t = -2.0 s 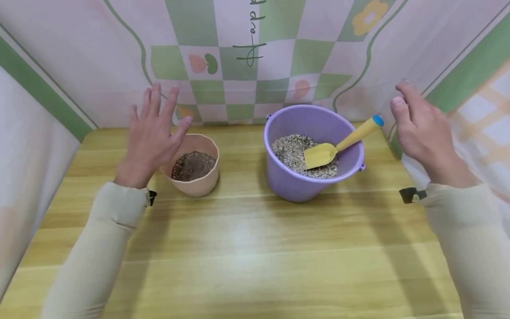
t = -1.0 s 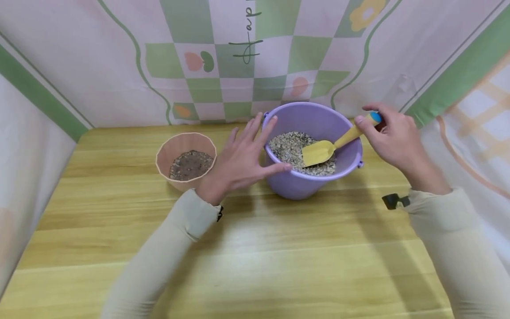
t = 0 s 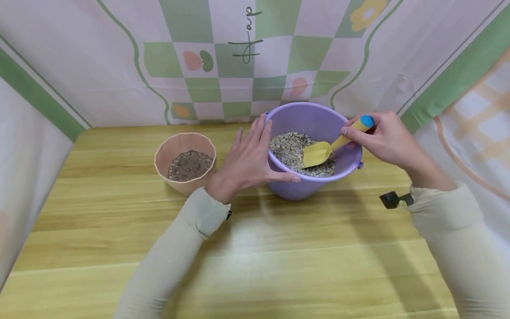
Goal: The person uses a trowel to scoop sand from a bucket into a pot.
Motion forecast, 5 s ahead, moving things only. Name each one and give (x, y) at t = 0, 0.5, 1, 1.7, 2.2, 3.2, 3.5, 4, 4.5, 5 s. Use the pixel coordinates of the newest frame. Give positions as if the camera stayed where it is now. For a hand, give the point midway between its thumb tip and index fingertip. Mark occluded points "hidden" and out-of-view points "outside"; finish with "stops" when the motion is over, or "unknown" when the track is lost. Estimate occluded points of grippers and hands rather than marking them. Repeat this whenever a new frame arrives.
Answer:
yellow trowel with blue tip: (338, 144) (353, 137) (351, 141) (349, 145) (337, 145) (326, 148) (325, 149) (318, 148) (317, 145) (318, 144)
right hand: (354, 132) (365, 122) (365, 130) (362, 138) (351, 139) (337, 137) (337, 138) (332, 135) (335, 134) (338, 132)

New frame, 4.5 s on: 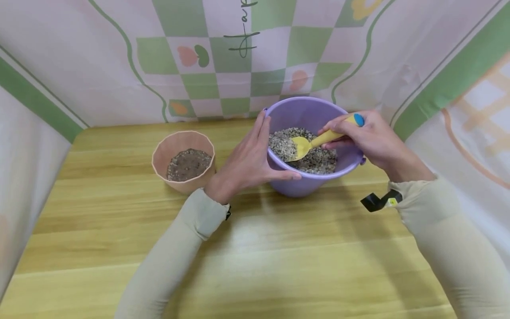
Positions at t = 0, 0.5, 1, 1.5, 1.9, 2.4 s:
yellow trowel with blue tip: (317, 141) (319, 139) (321, 138) (323, 139) (327, 137) (333, 136)
right hand: (336, 128) (339, 127) (343, 125) (349, 127) (355, 125) (364, 125)

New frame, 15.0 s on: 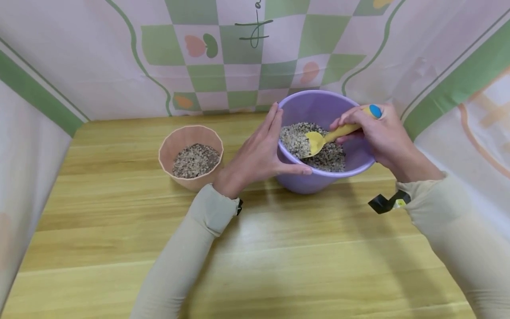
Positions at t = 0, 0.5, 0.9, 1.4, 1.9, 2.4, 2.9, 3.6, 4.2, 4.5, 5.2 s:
yellow trowel with blue tip: (332, 136) (332, 135) (334, 133) (338, 133) (342, 132) (348, 131) (356, 130) (367, 122) (360, 116) (344, 116) (344, 116)
right hand: (350, 119) (351, 118) (353, 118) (360, 118) (370, 119) (381, 119) (393, 120) (409, 112) (401, 104) (385, 105) (387, 104)

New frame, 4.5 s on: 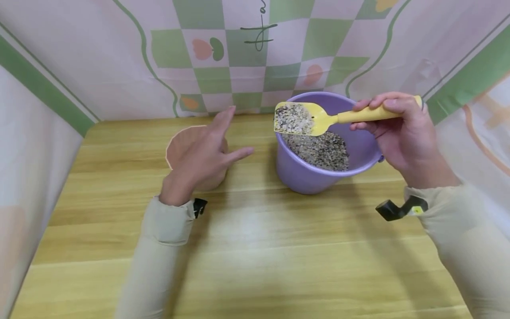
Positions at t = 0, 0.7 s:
left hand: (255, 128) (243, 134)

